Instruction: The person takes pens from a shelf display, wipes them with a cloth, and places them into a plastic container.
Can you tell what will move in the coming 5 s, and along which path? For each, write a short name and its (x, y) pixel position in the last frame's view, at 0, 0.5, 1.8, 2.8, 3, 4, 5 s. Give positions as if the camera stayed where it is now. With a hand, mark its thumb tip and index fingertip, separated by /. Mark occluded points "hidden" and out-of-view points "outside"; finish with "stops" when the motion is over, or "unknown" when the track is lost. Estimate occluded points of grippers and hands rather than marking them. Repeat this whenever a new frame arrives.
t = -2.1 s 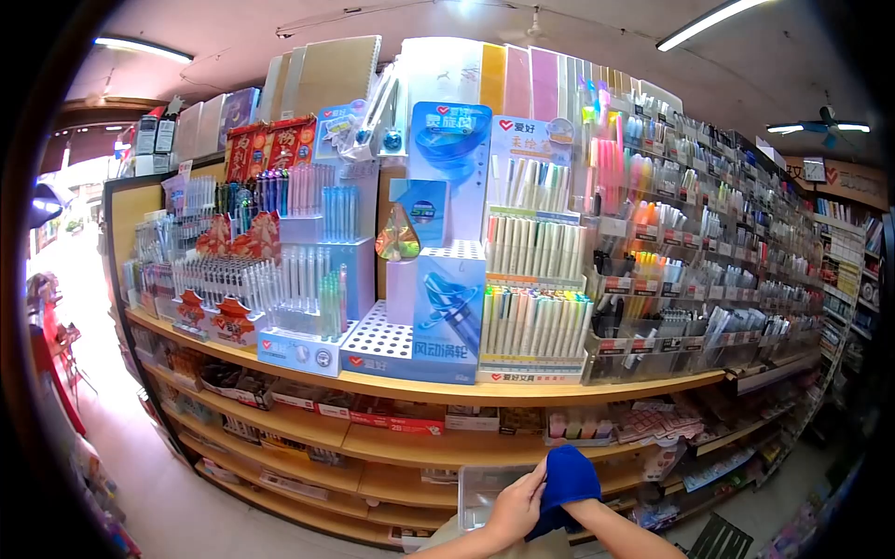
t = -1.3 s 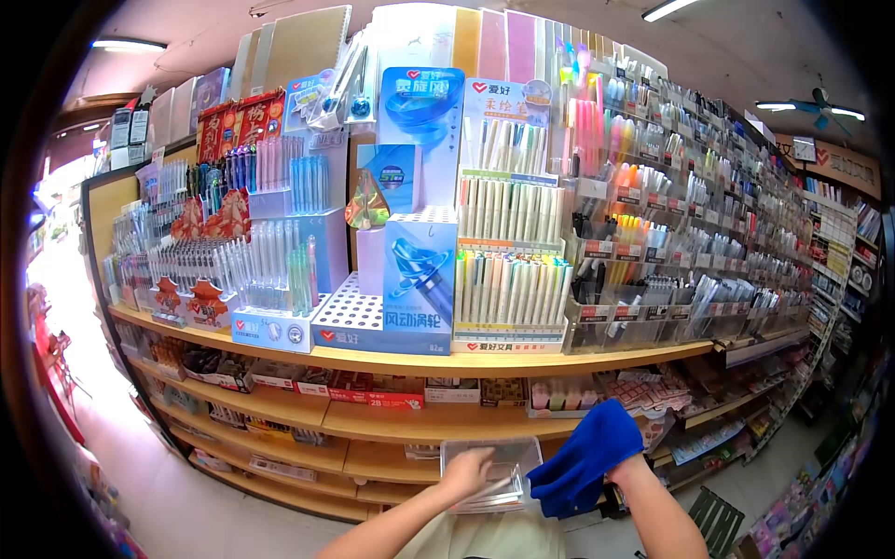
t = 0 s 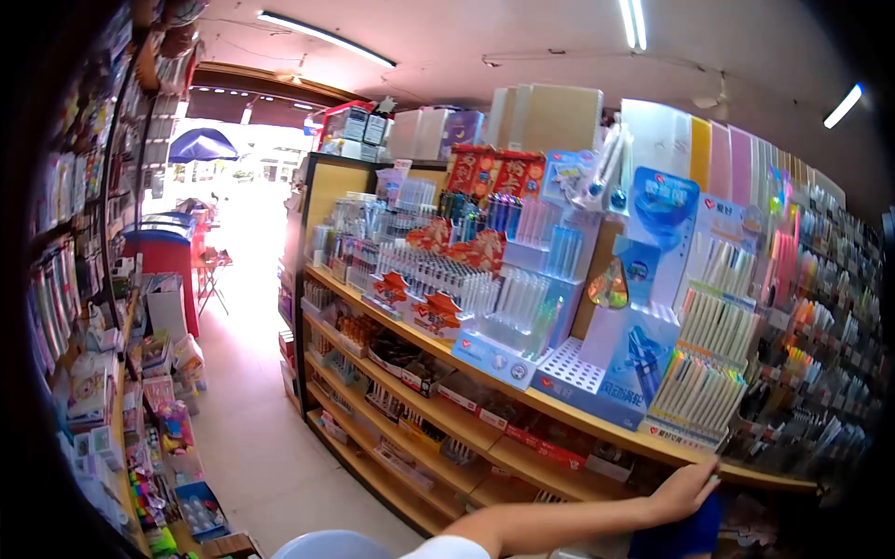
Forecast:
blue cloth: (682, 534) (681, 522) hidden (703, 544) (703, 547) (646, 551) (636, 534)
white pen: (717, 458) (691, 467) hidden hidden hidden hidden hidden
white pen: hidden hidden hidden (685, 376) (695, 386) (667, 503) (632, 481)
left hand: (716, 478)/(714, 468) (690, 485)/(695, 476) unknown

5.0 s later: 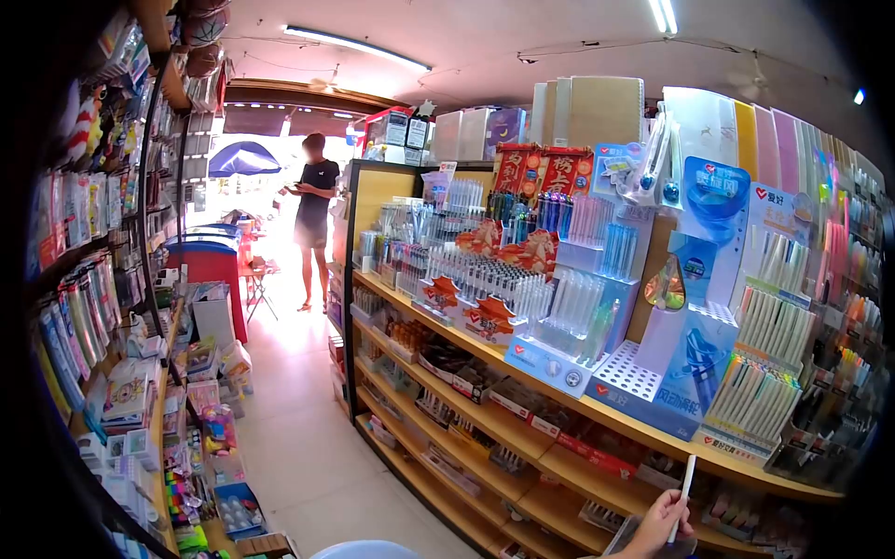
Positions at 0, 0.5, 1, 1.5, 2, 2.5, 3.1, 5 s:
blue cloth: (680, 551) (735, 548) outside outside outside outside outside outside
white pen: (682, 496) (672, 521) (661, 543) outside hidden hidden hidden hidden
white pen: hidden hidden hidden hidden (755, 391) (736, 539) outside hidden
left hand: (688, 505)/(689, 507) outside/(721, 551) unknown
right hand: outside/(676, 554) (715, 553)/(723, 547) unknown

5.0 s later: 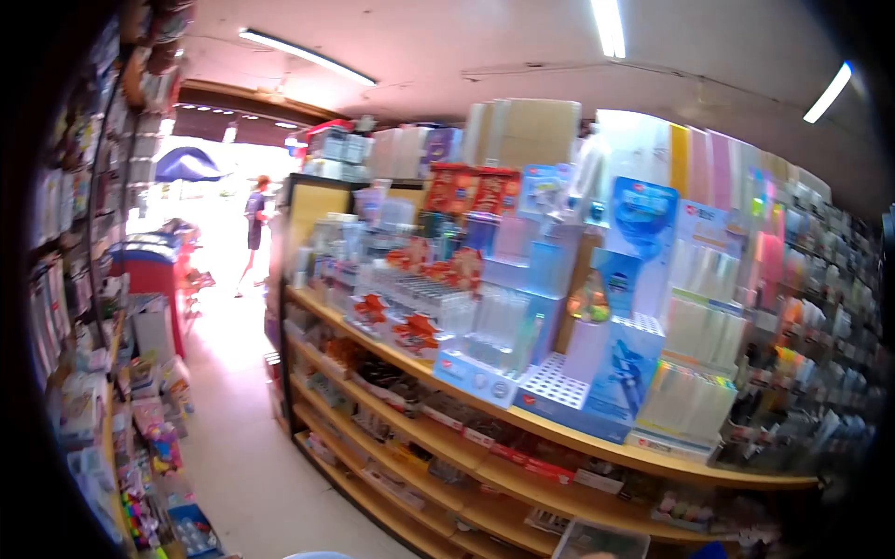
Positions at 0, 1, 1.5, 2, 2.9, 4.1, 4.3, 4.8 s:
blue cloth: (710, 552) (700, 555) outside outside (674, 555) outside (707, 551) outside
white pen: hidden (704, 451) (648, 531) (642, 514) (657, 550) hidden hidden hidden
white pen with ochre tip: hidden hidden hidden hidden hidden (712, 377) (714, 461) outside
left hand: outside (706, 452)/(703, 451) (653, 525)/(660, 525) (641, 517)/(646, 523) (647, 554)/outside (713, 395)/(707, 394) (710, 470)/(704, 467) outside
right hand: outside/(659, 558) (702, 530)/(707, 527) (624, 552)/(626, 545) outside (676, 529)/(671, 534) (733, 523)/(717, 531) (711, 527)/(711, 530) (676, 541)/(682, 540)

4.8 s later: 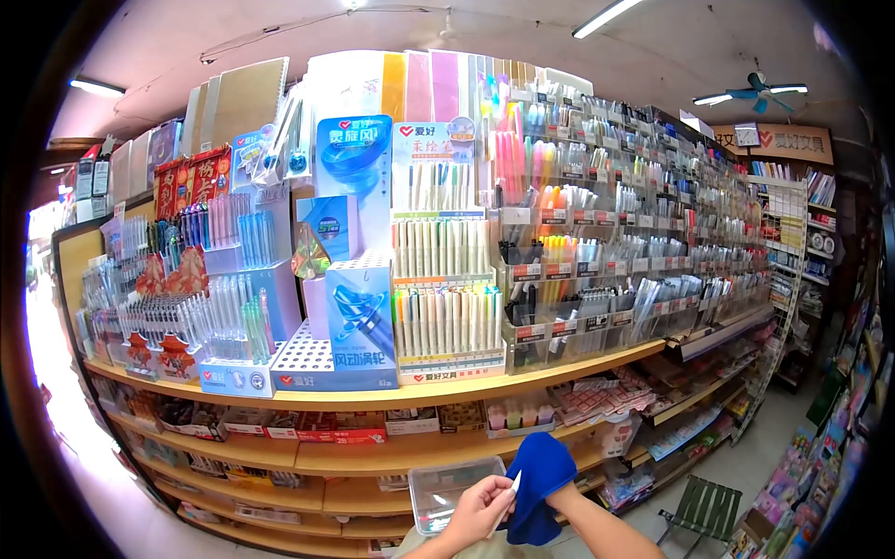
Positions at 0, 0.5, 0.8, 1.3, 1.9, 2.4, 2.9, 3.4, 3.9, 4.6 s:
blue cloth: (538, 482) (531, 486) (522, 488) (519, 475) (501, 511) (497, 515) (565, 482) (549, 490) (560, 449) (537, 478)
white pen with ochre tip: (506, 502) (498, 516) (487, 498) (510, 451) (446, 448) (434, 446) (484, 488) hidden hidden hidden
white pen: hidden hidden hidden hidden hidden hidden hidden (464, 312) (520, 453) (505, 503)
left hand: (513, 492)/(516, 490) (492, 489)/(503, 493) (460, 476)/(477, 470) (502, 488)/(485, 465) (428, 424)/(447, 424) (401, 420)/(417, 419) (482, 455)/(480, 447) (475, 324)/(465, 323) (525, 470)/(518, 462) (514, 498)/(520, 493)
right hand: (514, 463)/(521, 460) (508, 482)/(509, 476) (504, 479)/(503, 475) (516, 444)/(507, 454) (471, 509)/(485, 499) (480, 507)/(482, 500) (569, 443)/(562, 445) (555, 445)/(543, 452) (527, 445)/(535, 435) (514, 471)/(519, 463)

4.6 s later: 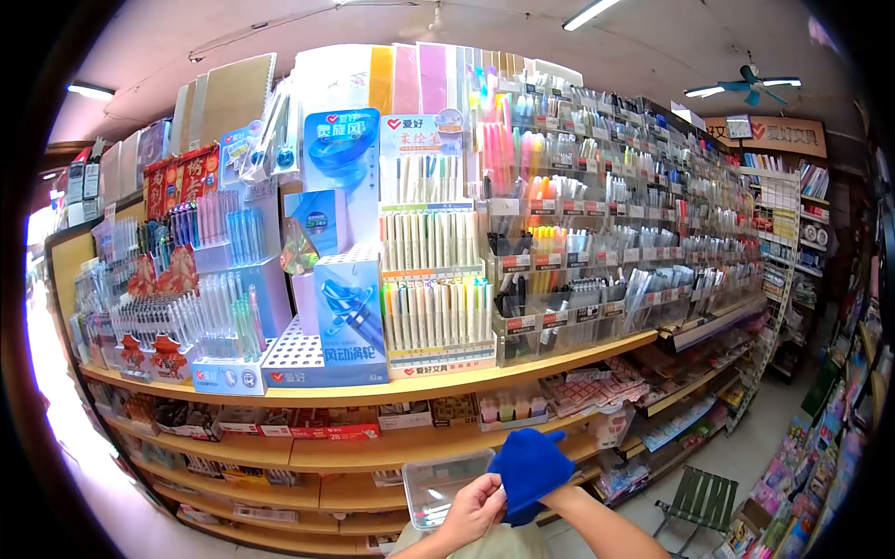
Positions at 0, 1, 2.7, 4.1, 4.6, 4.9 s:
blue cloth: (530, 471) (541, 475) (523, 432) (495, 505) (507, 492) (568, 467)
white pen: (498, 496) (504, 478) (498, 457) (441, 450) (435, 437) (471, 486)
left hand: (507, 491)/(513, 486) (503, 494)/(501, 483) (483, 485)/(496, 482) (418, 425)/(424, 418) (415, 418)/(410, 417) (476, 488)/(470, 480)
right hand: (506, 464)/(511, 456) (518, 455)/(520, 448) (480, 459)/(489, 451) (478, 492)/(485, 481) (490, 484)/(492, 467) (561, 448)/(565, 437)

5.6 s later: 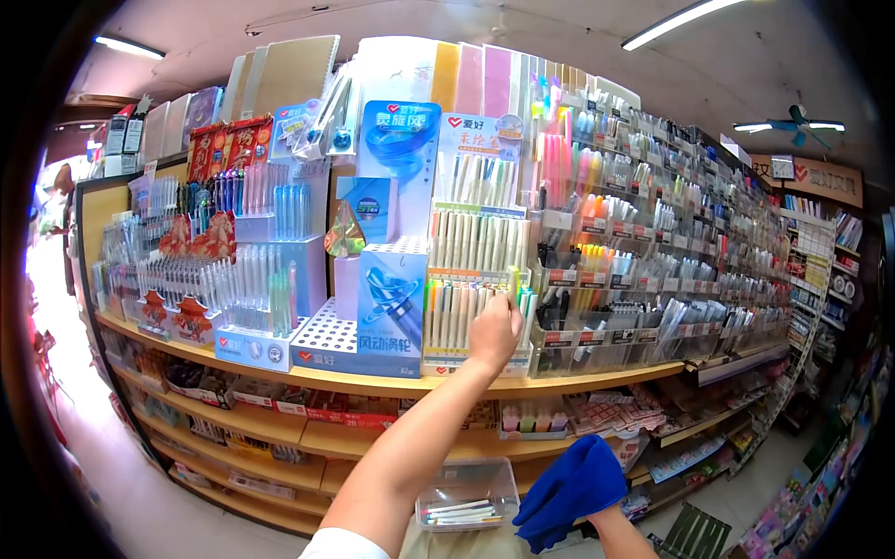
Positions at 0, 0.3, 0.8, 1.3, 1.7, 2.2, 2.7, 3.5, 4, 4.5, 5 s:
blue cloth: (571, 489) (574, 480) (530, 489) (536, 481) (503, 499) (508, 500) (512, 525) (560, 493) (562, 505) (564, 509) (554, 488)
white pen with yellow tip: (513, 291) (557, 458) (497, 514) (513, 484) (483, 473) (518, 451) (468, 461) (451, 481) (467, 503) stops
left hand: (515, 308)/(509, 309) (547, 482)/(539, 475) (508, 495)/(504, 508) (501, 488)/(511, 499) (483, 487)/(493, 486) (494, 493)/(502, 499) (450, 436)/(462, 439) (467, 464)/(467, 459) (439, 303)/(440, 291) (433, 290)/(437, 279) (472, 290)/(463, 287)
right hand: (569, 462)/(572, 456) (549, 469)/(559, 462) (513, 477)/(512, 466) (542, 445)/(533, 450) (487, 480)/(491, 472) (494, 497)/(497, 494) (483, 528)/(498, 513) (526, 493)/(544, 483) (529, 514)/(543, 508) (539, 506)/(552, 497) (550, 462)/(545, 462)

